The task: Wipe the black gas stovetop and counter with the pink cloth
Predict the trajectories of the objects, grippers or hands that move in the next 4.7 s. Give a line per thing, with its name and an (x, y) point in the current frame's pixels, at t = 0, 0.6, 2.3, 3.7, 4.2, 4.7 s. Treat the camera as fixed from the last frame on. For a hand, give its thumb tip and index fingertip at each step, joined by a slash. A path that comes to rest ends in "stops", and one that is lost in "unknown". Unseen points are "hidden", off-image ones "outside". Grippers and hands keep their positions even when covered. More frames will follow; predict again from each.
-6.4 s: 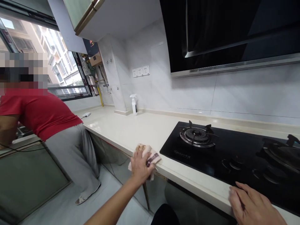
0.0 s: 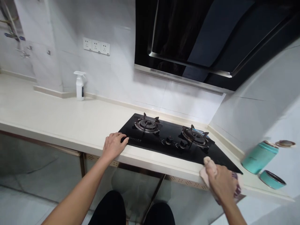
pink cloth with purple print: (219, 180) (142, 158) (86, 153) hidden (94, 167) (157, 186)
left hand: (127, 138)/(126, 137) (126, 137)/(126, 138) (86, 157)/(84, 139) unknown
right hand: (202, 162)/(206, 172) (125, 154)/(130, 150) (168, 173)/(169, 159) unknown

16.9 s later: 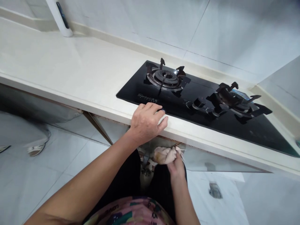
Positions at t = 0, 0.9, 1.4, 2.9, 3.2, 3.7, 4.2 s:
pink cloth with purple print: (167, 155) (225, 172) outside (285, 157) stops
left hand: (165, 117)/(164, 116) (164, 116)/(164, 115) (162, 116)/(163, 118) (162, 117)/(162, 118) (162, 118)/(162, 118) (162, 117)/(161, 119) (162, 127)/(162, 121)

